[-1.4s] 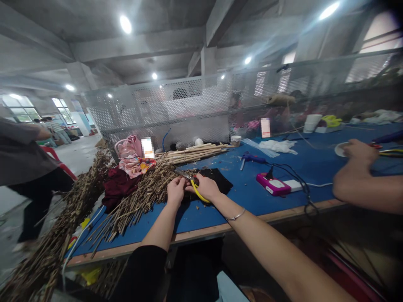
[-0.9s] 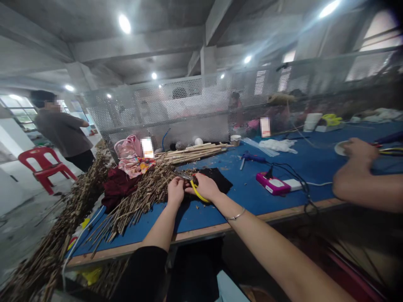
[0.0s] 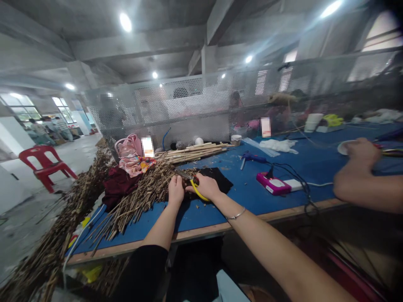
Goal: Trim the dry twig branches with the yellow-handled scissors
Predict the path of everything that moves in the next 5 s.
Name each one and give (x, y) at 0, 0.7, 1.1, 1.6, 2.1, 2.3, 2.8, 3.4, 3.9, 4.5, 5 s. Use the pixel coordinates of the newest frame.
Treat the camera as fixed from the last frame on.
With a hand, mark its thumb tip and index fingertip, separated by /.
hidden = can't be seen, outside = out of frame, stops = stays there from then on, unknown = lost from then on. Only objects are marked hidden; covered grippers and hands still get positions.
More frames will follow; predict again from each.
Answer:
yellow-handled scissors: (193, 185) (193, 185) (194, 186) (196, 181) (197, 180) stops
short dry twig: hidden hidden hidden hidden hidden hidden (168, 172) (194, 181) (191, 184) stops
left hand: (180, 176)/(183, 181) (182, 178)/(185, 180) (181, 178)/(184, 180) (179, 177)/(180, 180) (168, 180)/(163, 178) (170, 180)/(165, 179) (169, 173)/(168, 172) (195, 184)/(193, 180) (198, 189)/(192, 174) stops
right hand: (187, 188)/(197, 181) (187, 189)/(195, 180) (187, 189)/(196, 182) (189, 182)/(199, 179) (192, 180)/(201, 180) (192, 180)/(201, 180) (192, 179)/(201, 179) (195, 177)/(200, 175) (193, 180)/(197, 178) stops

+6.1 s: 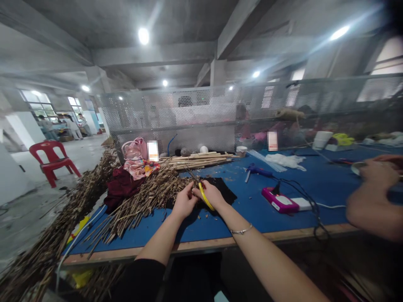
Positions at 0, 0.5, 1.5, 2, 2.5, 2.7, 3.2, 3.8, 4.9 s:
left hand: (197, 196)/(194, 182) (196, 196)/(193, 183) (192, 193)/(192, 185) (195, 196)/(196, 188) (196, 196)/(197, 189) (196, 195)/(199, 189) (195, 194)/(196, 190) (194, 194)/(197, 193) (192, 192)/(195, 194)

